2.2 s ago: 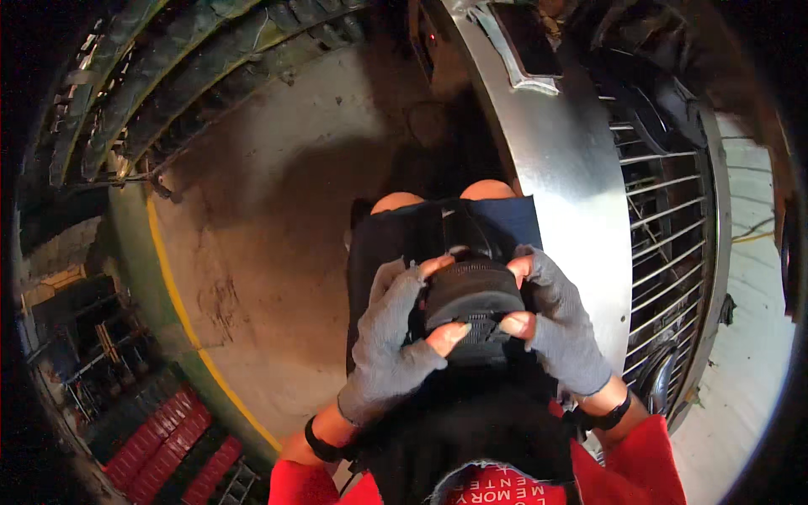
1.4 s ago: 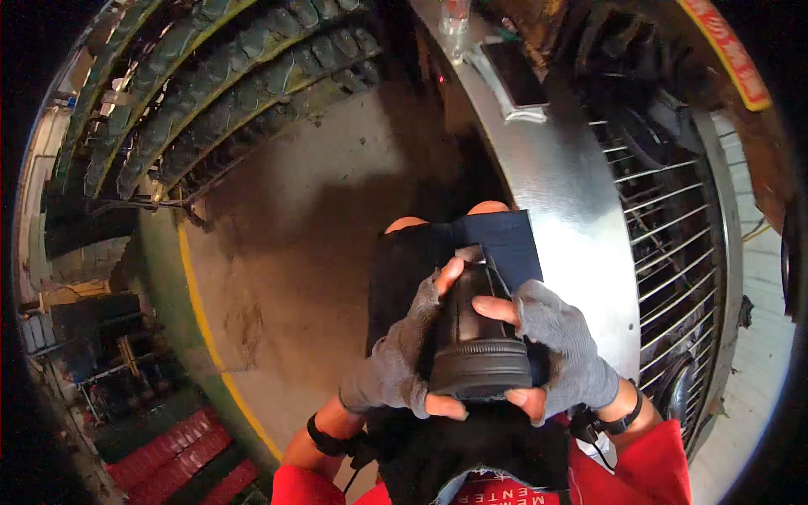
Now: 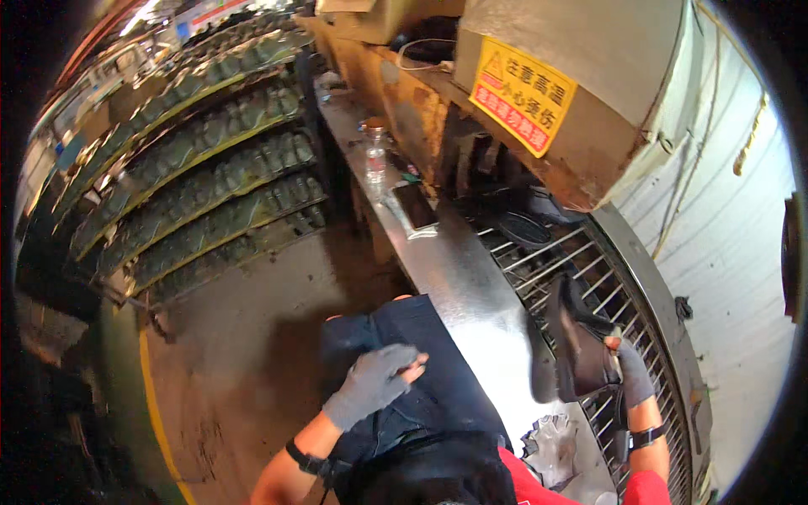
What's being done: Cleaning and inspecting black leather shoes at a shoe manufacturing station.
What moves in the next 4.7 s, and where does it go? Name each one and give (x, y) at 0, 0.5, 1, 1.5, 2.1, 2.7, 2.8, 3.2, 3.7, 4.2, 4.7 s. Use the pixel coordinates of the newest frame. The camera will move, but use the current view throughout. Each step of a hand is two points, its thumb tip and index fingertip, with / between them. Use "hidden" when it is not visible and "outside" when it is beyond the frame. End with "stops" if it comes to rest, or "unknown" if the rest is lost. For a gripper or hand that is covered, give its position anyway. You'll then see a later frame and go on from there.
black leather shoe: (581, 343) (620, 387) stops
black leather shoe upper on a last: (555, 206) (555, 206) (555, 206) (555, 206) hidden hidden hidden (568, 260) (578, 268) (530, 340) (431, 368)
black rubber sole: (520, 227) (520, 227) (509, 240) (509, 333) (416, 362) (405, 367) (411, 367) (410, 368) (418, 366) (420, 382) (393, 351)
left hand: (426, 373)/(424, 357) (428, 387)/(418, 385) (437, 379)/(433, 376) (481, 378)/(469, 322) (413, 381)/(413, 369) (400, 388)/(400, 376) (403, 386)/(404, 374) (405, 382)/(406, 371) (410, 376)/(411, 362) (426, 323)/(407, 287) (378, 297)/(395, 276)
right hand: (609, 343)/(599, 341) (509, 339)/(523, 312) (535, 279)/(538, 267) (543, 286)/(493, 290) (510, 211)/(515, 203) (524, 205)/(529, 185) (547, 215)/(547, 199) (577, 272)/(568, 263) (575, 275)/(576, 276) (556, 365)/(534, 352) (467, 354)/(436, 374)

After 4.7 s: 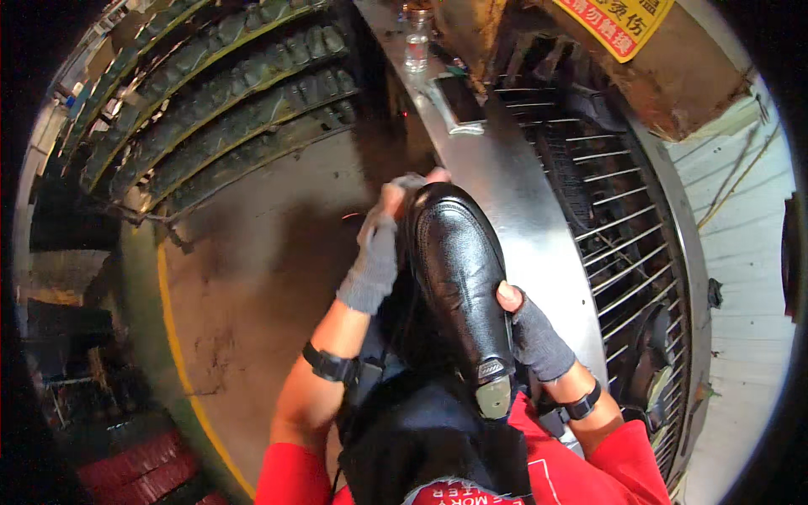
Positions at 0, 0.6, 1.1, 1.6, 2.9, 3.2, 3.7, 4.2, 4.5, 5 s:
black leather shoe upper on a last: (462, 288) (456, 274) (430, 293) (386, 301) (457, 268) (483, 284) (481, 277) (421, 289) (413, 274) (408, 195)
black rubber sole: (417, 259) (399, 233) (408, 253) (402, 238) (407, 209) (443, 279) (474, 221) (424, 281) (426, 288) (426, 250)
left hand: (406, 191)/(428, 170) (347, 164)/(405, 144) (362, 177)/(429, 166) (355, 305)/(327, 192) (476, 248)/(413, 157) (470, 282)/(414, 212) (476, 325)/(457, 223) (384, 251)/(364, 205) (420, 296)/(397, 245) (425, 277)/(406, 236)
right hand: (507, 276)/(464, 294) (501, 254)/(450, 270) (492, 270)/(446, 282) (436, 278)/(424, 312) (535, 366)/(529, 227) (546, 330)/(512, 281) (528, 348)/(513, 255) (433, 220)/(432, 202) (442, 266)/(435, 237) (446, 265)/(449, 239)

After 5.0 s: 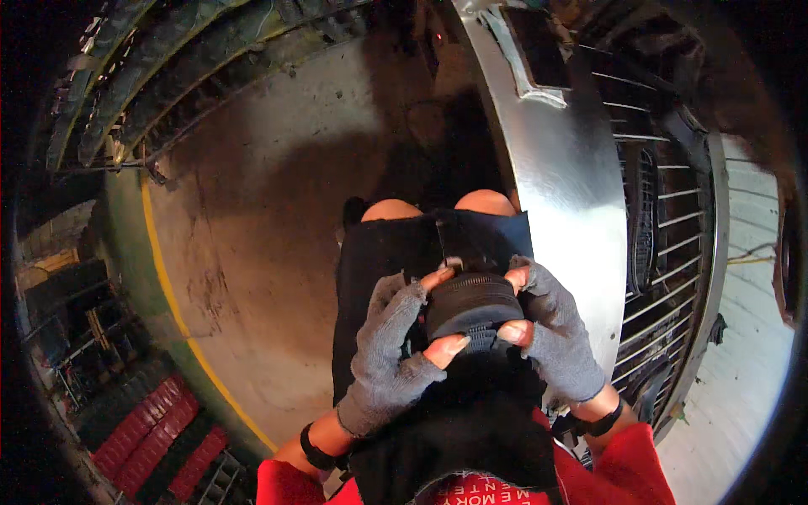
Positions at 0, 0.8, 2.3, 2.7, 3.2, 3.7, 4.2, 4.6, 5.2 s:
black leather shoe upper on a last: (470, 259) (469, 330) (667, 400) (647, 467) stops
black rubber sole: (473, 309) (476, 412) (634, 358) hidden hidden hidden hidden hidden hidden
black rubber sole: (640, 215) (640, 215) (640, 215) (635, 219) (609, 258) (460, 289) (460, 282) (465, 284) (467, 282)
black leather shoe upper on a last: (682, 133) (682, 133) (682, 133) (682, 133) (682, 133) (682, 133) (682, 133) (668, 146) (679, 231)
black rubber sole: hidden hidden hidden hidden hidden hidden (638, 122) (645, 167) (645, 167)
left hand: (467, 350)/(447, 285) (449, 448)/(432, 276) (467, 276)/(479, 250) (454, 262)/(465, 243) (478, 252)/(492, 246) (455, 309)/(458, 288) (459, 311)/(463, 287) (463, 309)/(465, 288) (457, 297)/(456, 274)
right hand: (497, 342)/(506, 292) (494, 437)/(485, 333) (657, 375)/(661, 353) (638, 265)/(670, 241) (611, 304)/(646, 247) (632, 154)/(643, 129) (637, 163)/(644, 138) (675, 167)/(683, 148) (669, 265)/(682, 240)

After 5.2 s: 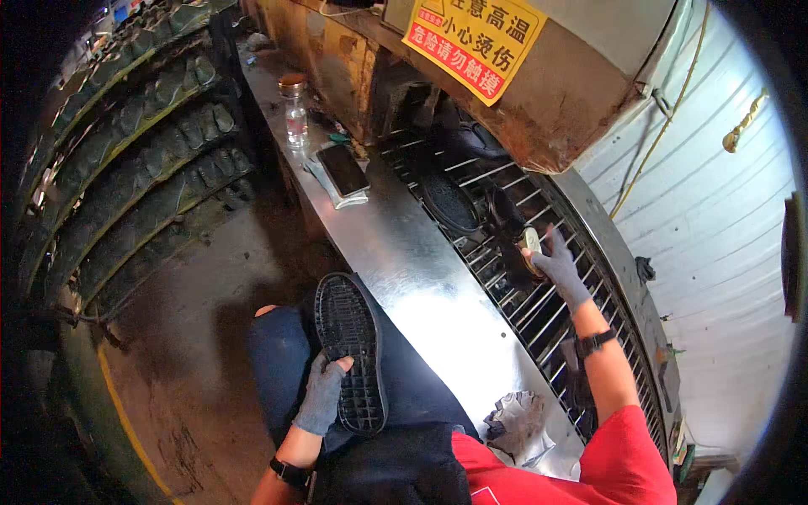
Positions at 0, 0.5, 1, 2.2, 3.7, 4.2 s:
black rubber sole: (350, 353) (343, 362) (311, 388) (298, 339) (304, 350) (325, 365)
black leather shoe upper on a last: (511, 230) (516, 278) (357, 393) (357, 382) (304, 434) (315, 433)
left hand: (341, 363)/(340, 351) (310, 352)/(299, 326) (267, 340)/(310, 280) (240, 285)/(290, 253) (282, 426)/(249, 330) (270, 417)/(265, 334)
right hand: (516, 258)/(522, 234) (539, 303)/(520, 296) (418, 376)/(377, 375) (394, 346)/(355, 360) (347, 389)/(353, 406) (378, 402)/(356, 371)

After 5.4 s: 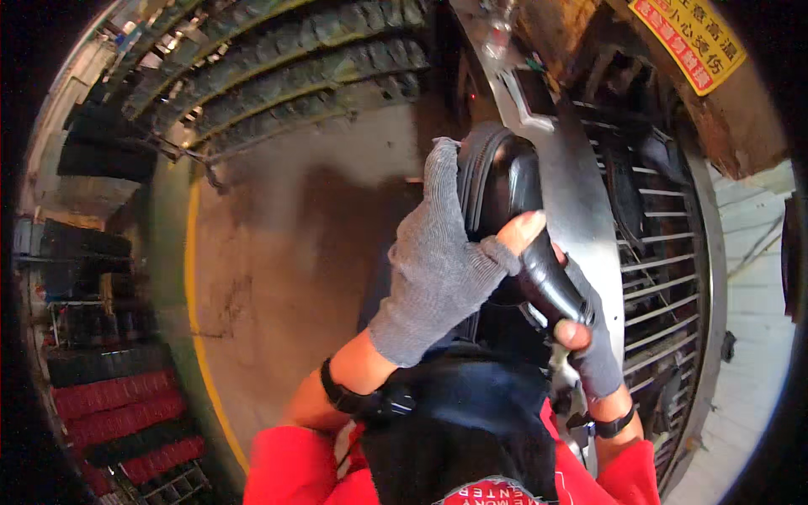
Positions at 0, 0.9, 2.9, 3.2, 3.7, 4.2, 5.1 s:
black rubber sole: (473, 221) (474, 261) (492, 213) (470, 323) (476, 306) (645, 352) hidden
black leather shoe upper on a last: (524, 246) (477, 272) (536, 262) (518, 308) (526, 297) (661, 359) hidden
black rubber sole: (624, 196) (624, 196) (624, 196) (624, 196) (624, 196) (624, 196) (627, 263)
left hand: (539, 234)/(454, 149) (447, 319)/(476, 305) (508, 436)/(641, 363) (530, 233)/(526, 171) (525, 209)/(517, 165) (482, 255)/(484, 245) (541, 295)/(554, 225)
right hand: (565, 332)/(548, 251) (512, 234)/(512, 204) (640, 272)/(573, 265) (544, 294)/(513, 284) (543, 287)/(514, 275) (673, 385)/(675, 370) (643, 285)/(643, 262)

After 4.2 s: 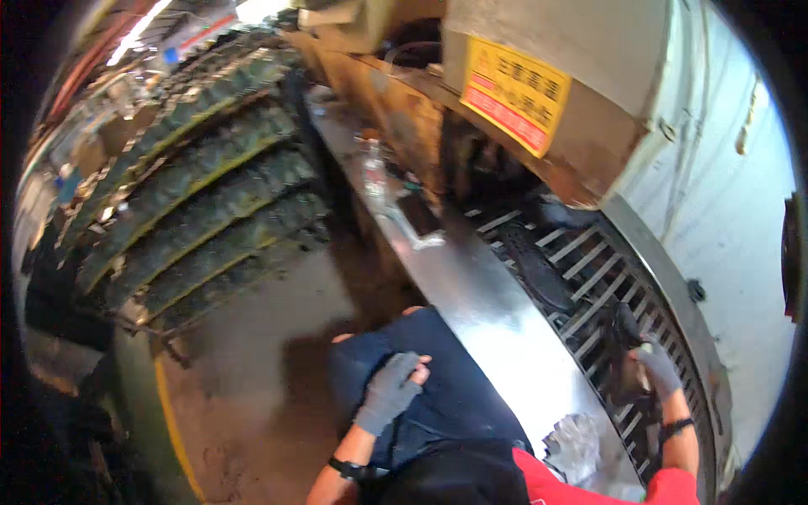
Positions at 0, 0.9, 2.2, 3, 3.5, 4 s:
black leather shoe upper on a last: (627, 353) hidden hidden (630, 375) stops
black rubber sole: (537, 268) (535, 325) (419, 378) (426, 377) (424, 384) (399, 374)
black leather shoe upper on a last: (566, 212) (566, 212) (543, 208) (588, 276) (556, 332) (439, 384)
left hand: (422, 372)/(421, 363) (481, 381)/(465, 328) (422, 406)/(417, 396) (425, 396)/(424, 383) (419, 356)/(411, 327) (363, 325)/(405, 303)
right hand: (649, 364)/(645, 352) (555, 332)/(549, 314) (542, 229)/(544, 205) (586, 292)/(591, 280) (586, 356)/(574, 345) (470, 372)/(443, 391)

